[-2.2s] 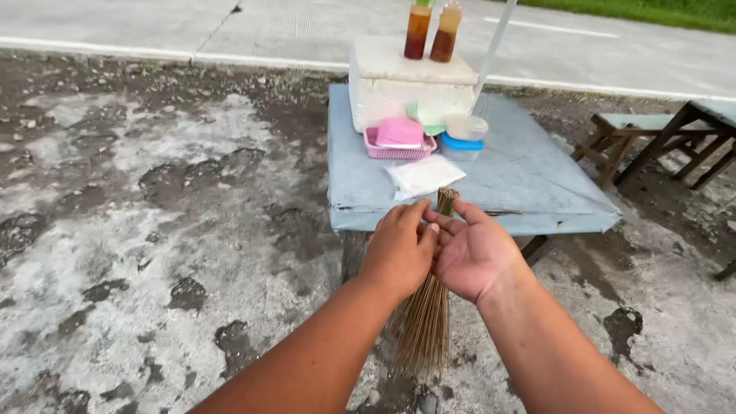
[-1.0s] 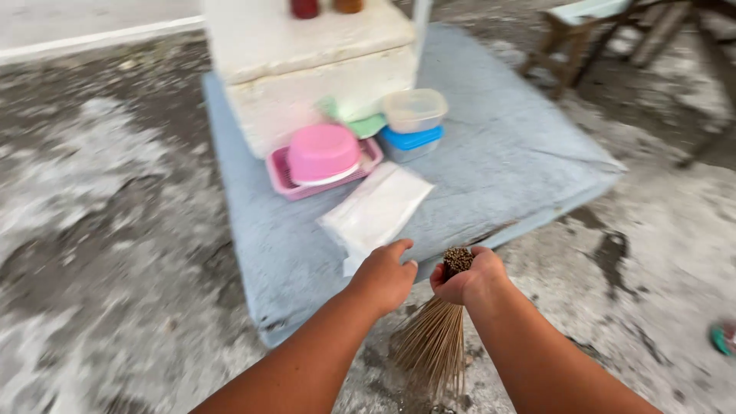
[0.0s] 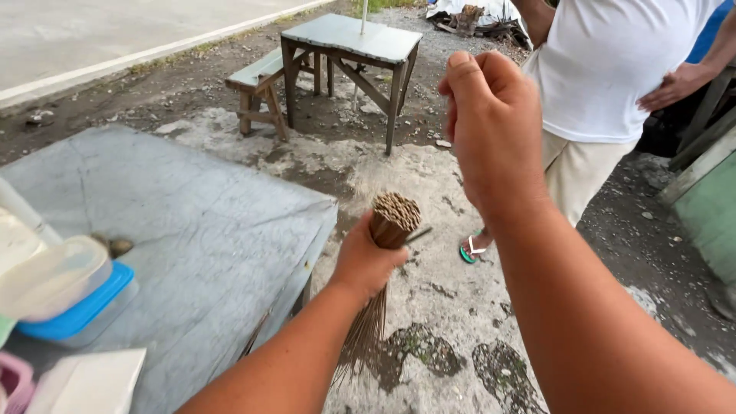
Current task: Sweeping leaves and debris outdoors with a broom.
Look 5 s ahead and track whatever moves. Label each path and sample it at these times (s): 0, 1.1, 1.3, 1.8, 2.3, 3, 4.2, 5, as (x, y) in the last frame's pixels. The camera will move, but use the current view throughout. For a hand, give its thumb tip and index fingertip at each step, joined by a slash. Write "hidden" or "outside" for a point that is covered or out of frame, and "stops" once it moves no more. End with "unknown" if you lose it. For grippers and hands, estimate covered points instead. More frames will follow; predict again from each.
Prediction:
stick broom: (374, 282) (412, 111) (411, 101) (439, 67) (466, 53) (498, 71) (549, 44) (513, 18)
left hand: (404, 254)/(394, 225) (432, 95)/(432, 73) (432, 86)/(431, 67) (451, 59)/(451, 46) (475, 46)/(478, 38) (521, 24)/(524, 14) (564, 19)/(562, 19) (526, 8)/(529, 9)
right hand: (448, 68)/(436, 92) (401, 26)/(411, 36) (405, 22)/(414, 28) (464, 21)/(459, 30) (470, 45)/(456, 50) (503, 53)/(500, 46) (551, 34)/(544, 27) (522, 11)/(516, 10)

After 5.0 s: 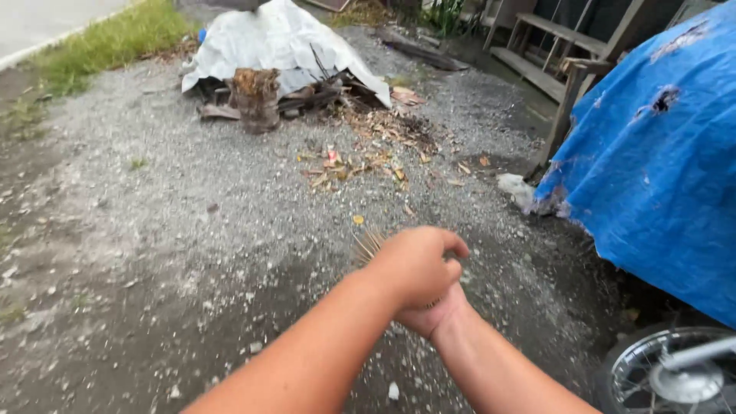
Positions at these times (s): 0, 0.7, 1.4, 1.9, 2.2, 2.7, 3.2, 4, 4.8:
stick broom: (397, 274) (351, 142) (329, 157) (363, 123) (376, 146) (392, 136) (390, 134) (374, 129) (312, 135)
left hand: (452, 268)/(462, 255) (354, 118)/(351, 118) (323, 120)/(323, 124) (324, 119)/(323, 125) (344, 114)/(342, 120) (351, 114)/(350, 120) (356, 111)/(354, 117) (344, 110)/(344, 116) (301, 101)/(301, 105)
right hand: (423, 239)/(397, 238) (354, 140)/(347, 148) (338, 149)/(339, 156) (371, 124)/(373, 131) (387, 138)/(390, 143) (404, 133)/(408, 141) (404, 140)/(409, 147) (385, 125)/(384, 133) (317, 131)/(318, 136)

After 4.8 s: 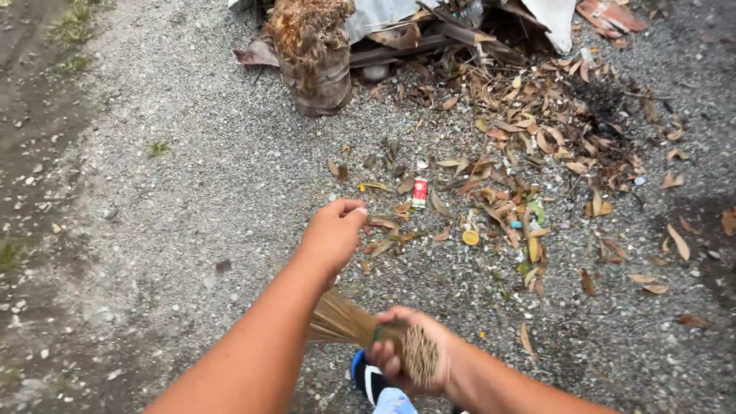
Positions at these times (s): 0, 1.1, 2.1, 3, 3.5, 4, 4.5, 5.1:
stick broom: (366, 332) (438, 175) (392, 162) (200, 226) (196, 221) (393, 116) (342, 156) (190, 203)
left hand: (363, 213)/(365, 208) (280, 184)/(286, 183) (289, 148)/(292, 148) (82, 188)/(96, 187) (154, 157)/(166, 157) (236, 129)/(243, 131) (224, 102)/(233, 106) (145, 99)/(155, 101)
right hand: (381, 315)/(380, 337) (458, 171)/(443, 184) (413, 161)/(405, 172) (233, 211)/(233, 215) (208, 217)/(196, 237) (407, 120)/(397, 131) (342, 187)/(344, 197) (194, 220)/(192, 235)

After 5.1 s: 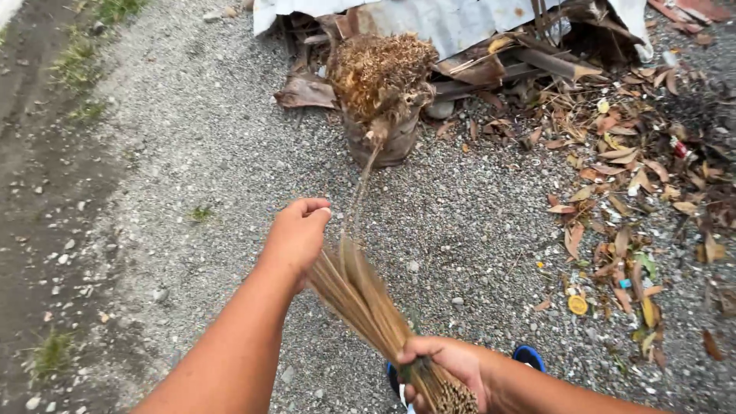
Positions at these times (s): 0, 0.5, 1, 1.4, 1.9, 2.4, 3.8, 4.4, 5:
stick broom: (385, 328) (433, 295) (508, 203) (543, 133) (636, 99) (705, 97) (646, 214) (683, 273) (683, 282)
left hand: (328, 211)/(328, 205) (346, 201)/(348, 195) (398, 158)/(396, 156) (467, 110)/(461, 108) (528, 77)/(521, 80) (583, 61)/(571, 66) (705, 63)/(702, 74) (721, 101)/(718, 115) (724, 93)/(723, 104)
right hand: (402, 356)/(402, 374) (450, 330)/(451, 344) (553, 186)/(522, 208) (576, 126)/(535, 150) (674, 97)/(626, 111) outside/(710, 112) (658, 214)/(653, 213) (686, 265)/(664, 259) (676, 268)/(649, 259)

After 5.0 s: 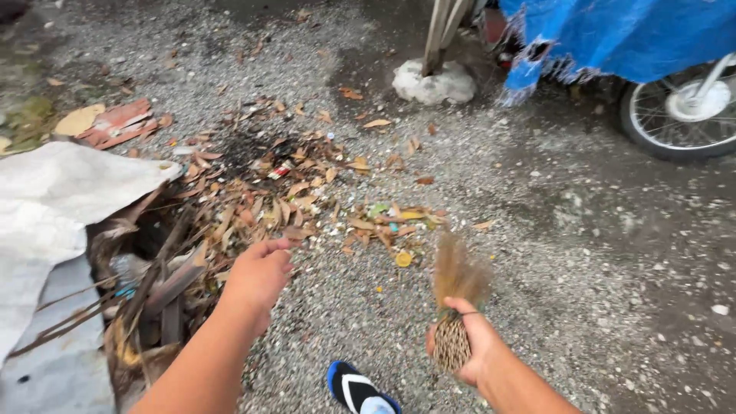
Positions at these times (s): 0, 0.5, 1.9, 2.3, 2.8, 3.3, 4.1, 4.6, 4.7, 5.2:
stick broom: (455, 301) (335, 266) (355, 220) (517, 209) (371, 162) (417, 182) (377, 146) (498, 153) (449, 150) (495, 94)
left hand: (287, 254)/(292, 245) (270, 250)/(275, 243) (324, 169)/(325, 168) (353, 142)/(353, 142) (337, 136)/(339, 136) (335, 111)/(337, 116) (344, 94)/(346, 98) (384, 82)/(384, 85) (388, 79)/(388, 84) (370, 55)/(371, 59)
right hand: (441, 300)/(435, 319) (369, 276)/(356, 298) (359, 227)/(363, 244) (516, 210)/(514, 222) (411, 176)/(409, 193) (408, 192)/(412, 201) (389, 151)/(389, 163) (492, 150)/(494, 157) (438, 153)/(439, 164) (503, 96)/(503, 104)

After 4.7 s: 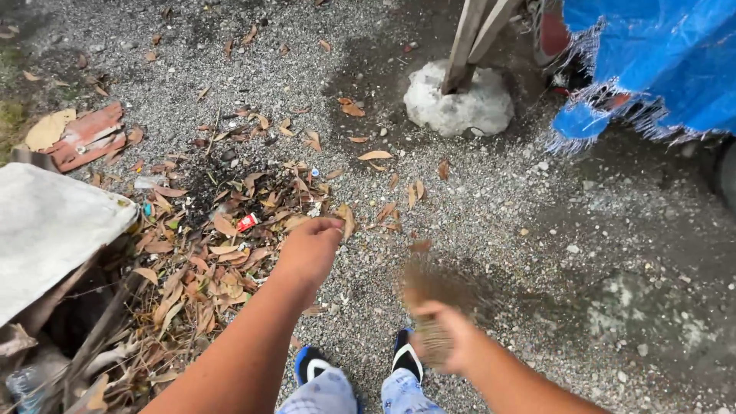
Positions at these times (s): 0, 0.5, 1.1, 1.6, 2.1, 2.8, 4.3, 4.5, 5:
stick broom: (435, 308) (518, 237) (364, 192) (362, 171) (454, 153) (449, 111) (378, 72) (386, 72) (414, 58)
left hand: (338, 232)/(343, 228) (324, 177)/(330, 174) (300, 135)/(306, 135) (311, 124)/(311, 126) (347, 110)/(346, 110) (335, 66)/(334, 70) (321, 40)/(319, 46) (333, 39)/(329, 43) (339, 29)/(335, 34)
right hand: (418, 309)/(416, 327) (530, 245)/(527, 257) (418, 209)/(413, 235) (402, 179)/(397, 201) (443, 160)/(442, 172) (438, 112)/(438, 124) (395, 77)/(397, 91) (384, 72)/(393, 82) (408, 71)/(414, 86)

